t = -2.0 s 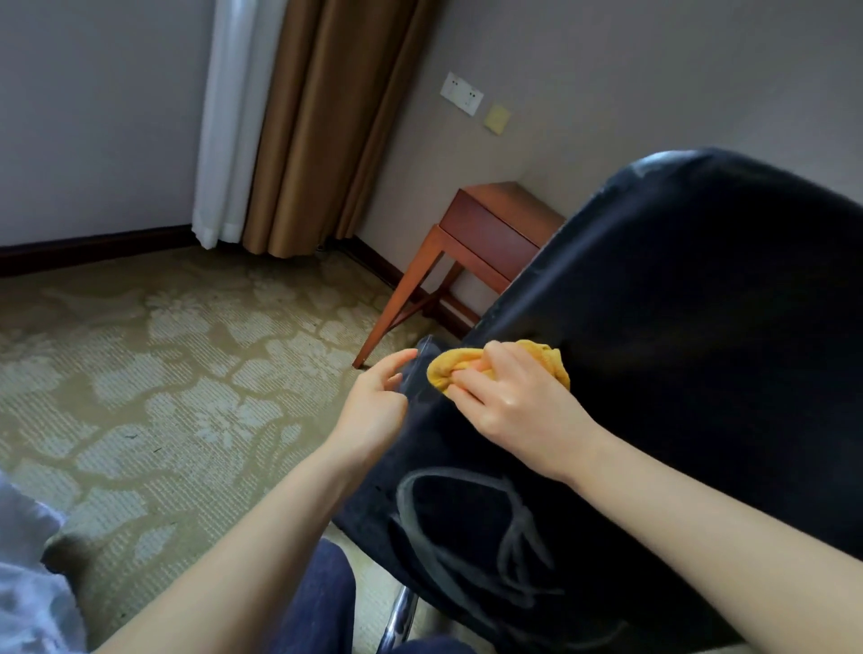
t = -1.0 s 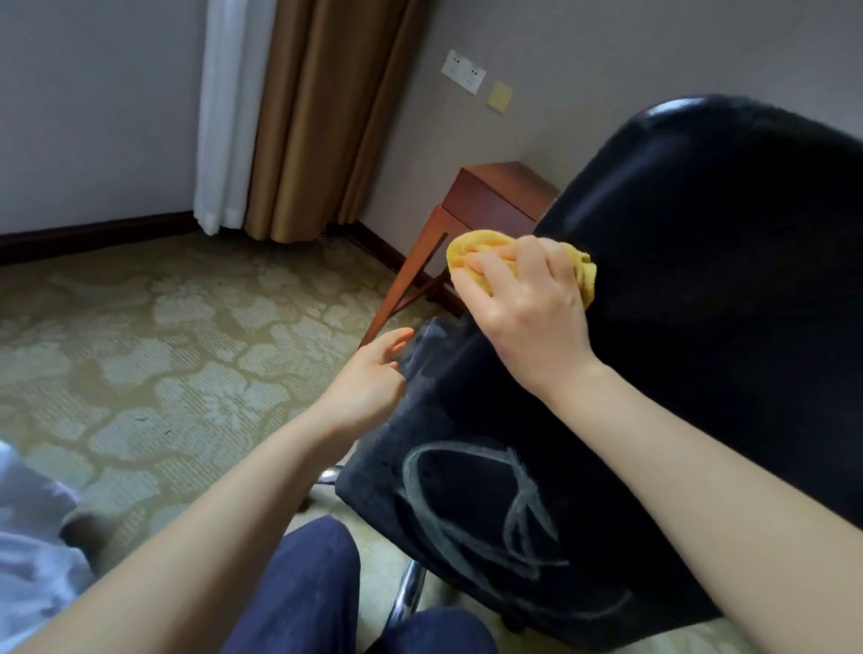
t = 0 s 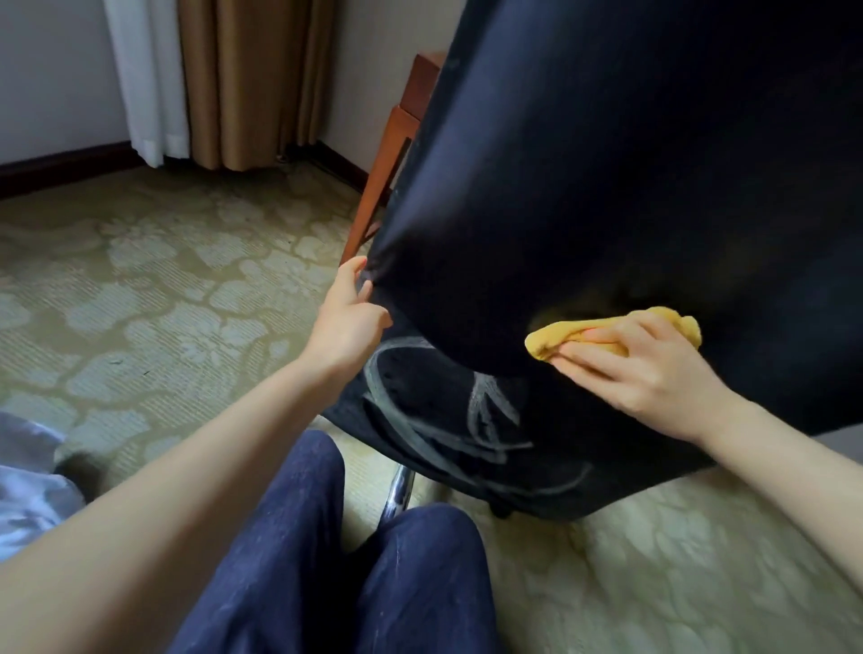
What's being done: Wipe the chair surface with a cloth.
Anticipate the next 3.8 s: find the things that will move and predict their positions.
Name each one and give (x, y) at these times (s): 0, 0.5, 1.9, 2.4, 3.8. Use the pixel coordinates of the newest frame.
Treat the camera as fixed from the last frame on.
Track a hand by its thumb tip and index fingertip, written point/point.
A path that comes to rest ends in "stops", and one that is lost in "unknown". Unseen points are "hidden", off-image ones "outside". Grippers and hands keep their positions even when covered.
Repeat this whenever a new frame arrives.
yellow cloth: (614, 333) (519, 224) (517, 259) (451, 377) (440, 369)
black swivel chair: (593, 256) (567, 277) (552, 290) (524, 308) (502, 327)
left hand: (380, 321)/(371, 254) (362, 315)/(369, 238) (401, 280)/(397, 194) (402, 306)/(401, 204) (387, 300)/(408, 208)
right hand: (588, 348)/(558, 348) (473, 226)/(460, 235) (482, 261)/(465, 267) (437, 397)/(427, 397) (431, 392)/(424, 397)

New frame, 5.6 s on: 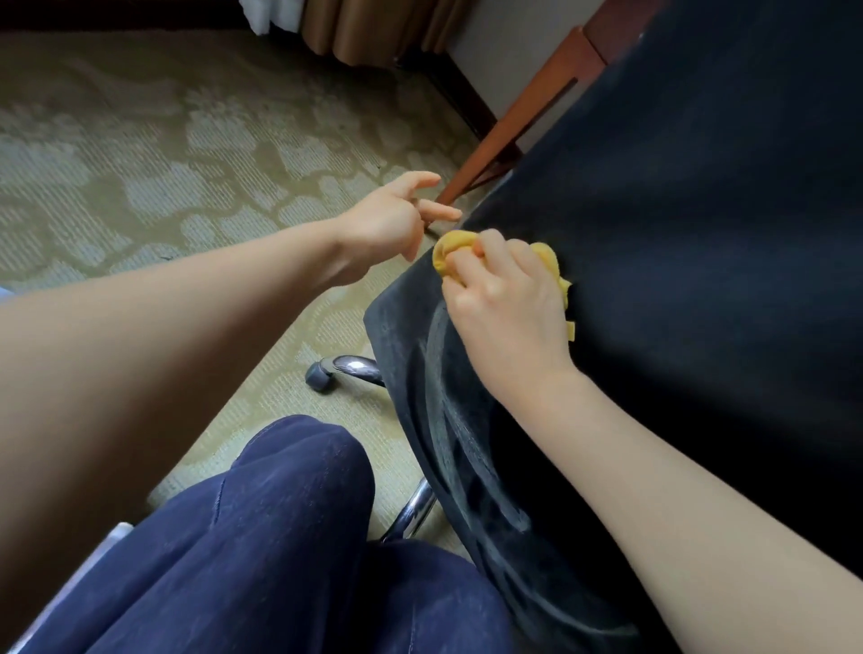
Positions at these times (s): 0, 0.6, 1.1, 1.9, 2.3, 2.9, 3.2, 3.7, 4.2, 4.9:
yellow cloth: (503, 267) (604, 307) (588, 382) (571, 466) (612, 314) (446, 344) (492, 419) (650, 396) (489, 337) (595, 529)
black swivel chair: (654, 317) (704, 341) (656, 371) (721, 405) (730, 402) (624, 380) (672, 394) (740, 456) (653, 425) (741, 481)
left hand: (402, 252)/(436, 189) (383, 276)/(464, 258) (368, 317)/(438, 273) (380, 345)/(452, 276) (375, 344)/(456, 276) (332, 332)/(390, 294) (377, 337)/(430, 279) (395, 356)/(460, 280) (395, 357)/(447, 307) (443, 445)/(475, 364)
right hand: (477, 280)/(474, 303) (580, 306)/(554, 324) unknown

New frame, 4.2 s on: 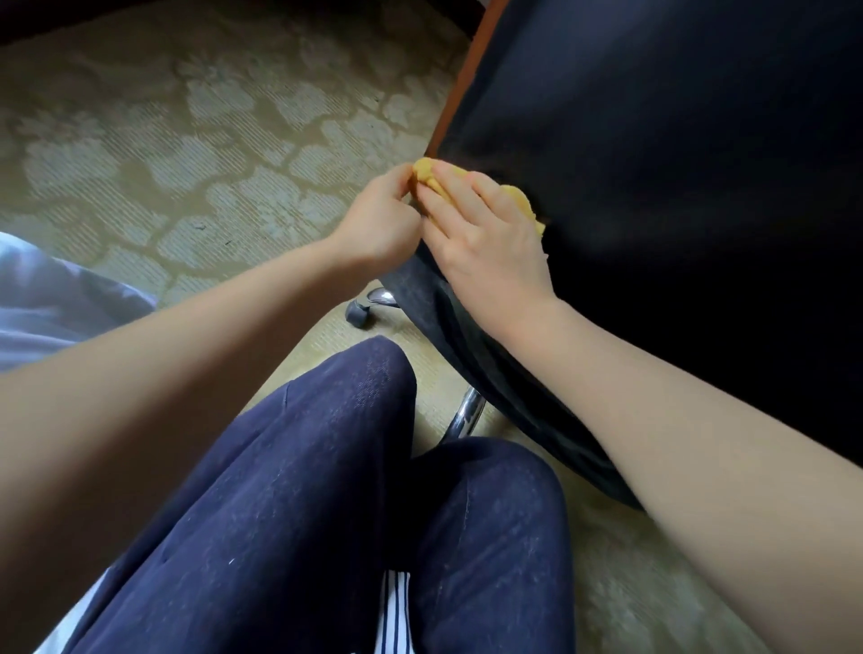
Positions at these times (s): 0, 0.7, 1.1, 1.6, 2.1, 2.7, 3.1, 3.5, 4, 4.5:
yellow cloth: (480, 197) (619, 375) outside (782, 619) (684, 607) (700, 632) (740, 610) outside (646, 597) (803, 585)
black swivel chair: (647, 236) (739, 266) outside outside outside stops
left hand: (396, 235)/(439, 183) (450, 302)/(474, 231) (694, 332)/(664, 201) (658, 297)/(641, 160) (694, 541)/(727, 579) outside outside (613, 520)/(627, 488) (711, 569)/(700, 572) (668, 415)/(635, 391)
right hand: (454, 218)/(428, 180) (596, 430)/(580, 405) outside (828, 622)/(795, 564) (759, 606)/(742, 542) (589, 582)/(673, 550) (656, 568)/(674, 601) (703, 590)/(737, 616) (756, 576)/(704, 523) (793, 577)/outside

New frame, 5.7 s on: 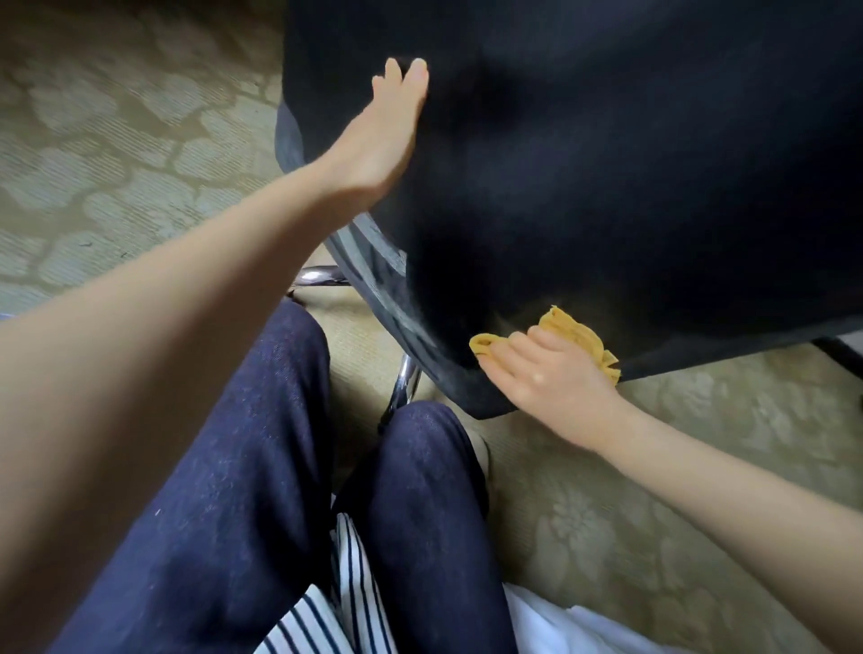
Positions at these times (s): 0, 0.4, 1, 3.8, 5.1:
yellow cloth: (553, 348) (536, 238) (502, 379) (424, 326) (441, 304)
black swivel chair: hidden (536, 180) (533, 202) (509, 198) (531, 159)
right hand: (511, 353)/(503, 366) (487, 227)/(472, 239) (496, 405)/(486, 399) (418, 350)/(415, 365) (456, 278)/(449, 260)

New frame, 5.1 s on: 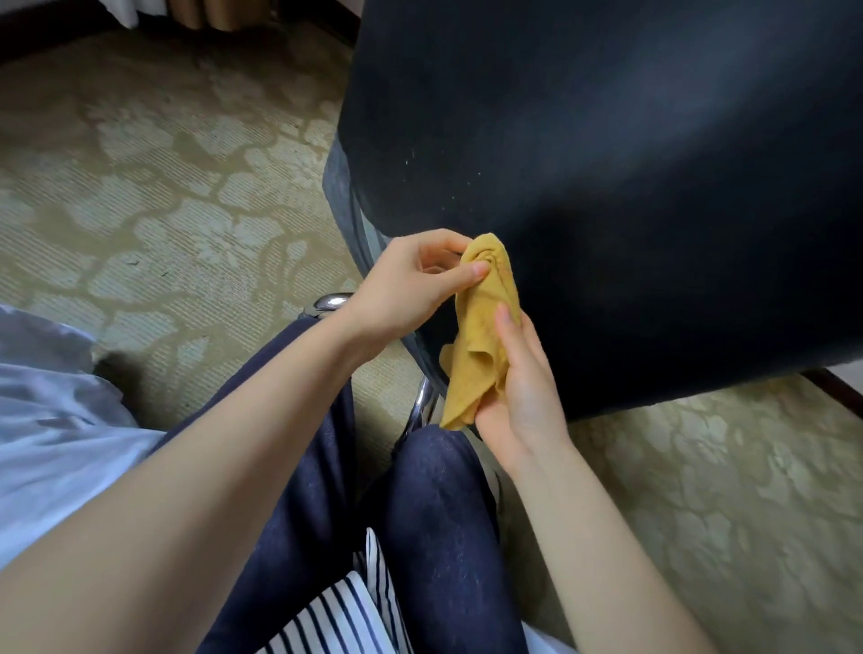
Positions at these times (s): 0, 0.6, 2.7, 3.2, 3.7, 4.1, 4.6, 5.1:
yellow cloth: (480, 328) (467, 170) hidden hidden (414, 338) (493, 382) (463, 165) (403, 222)
black swivel chair: (587, 202) (587, 202) hidden hidden (512, 262) (546, 254) (545, 217) (513, 208)
left hand: (488, 266)/(493, 261) (373, 188)/(349, 158) unknown
right hand: (496, 305)/(487, 289) (450, 174)/(436, 184) unknown

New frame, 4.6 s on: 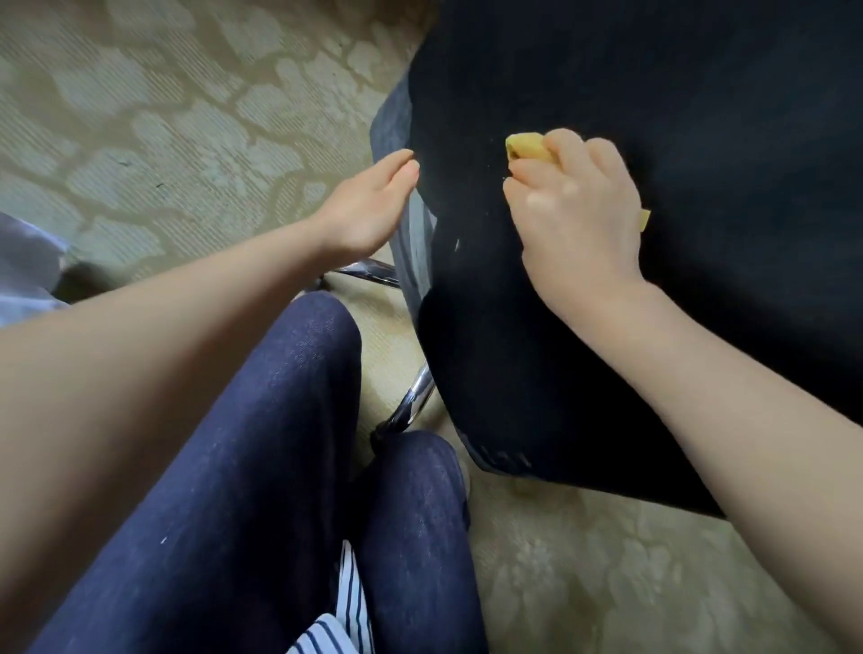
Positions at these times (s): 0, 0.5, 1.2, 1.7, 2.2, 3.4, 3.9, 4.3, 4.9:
yellow cloth: (569, 175) (459, 212) (612, 330) outside (436, 119) (416, 107) (407, 274) (498, 362) (433, 201)
black swivel chair: (634, 256) (595, 233) (680, 219) (627, 223) (556, 213) (519, 207) (519, 207) (545, 219) (547, 238)
left hand: (414, 164)/(412, 150) (381, 147)/(378, 131) (557, 121)/(535, 70) (519, 148)/(524, 110) (362, 74)/(391, 85) (302, 71)/(365, 114) (348, 82)/(377, 96) (387, 81)/(409, 95) (385, 98)/(392, 112)
right hand: (559, 186)/(541, 210) (430, 235)/(425, 241) (582, 331)/(561, 324) outside (410, 145)/(412, 154) (388, 143)/(403, 160) (397, 280)/(396, 298) (508, 398)/(508, 391) (409, 228)/(424, 234)

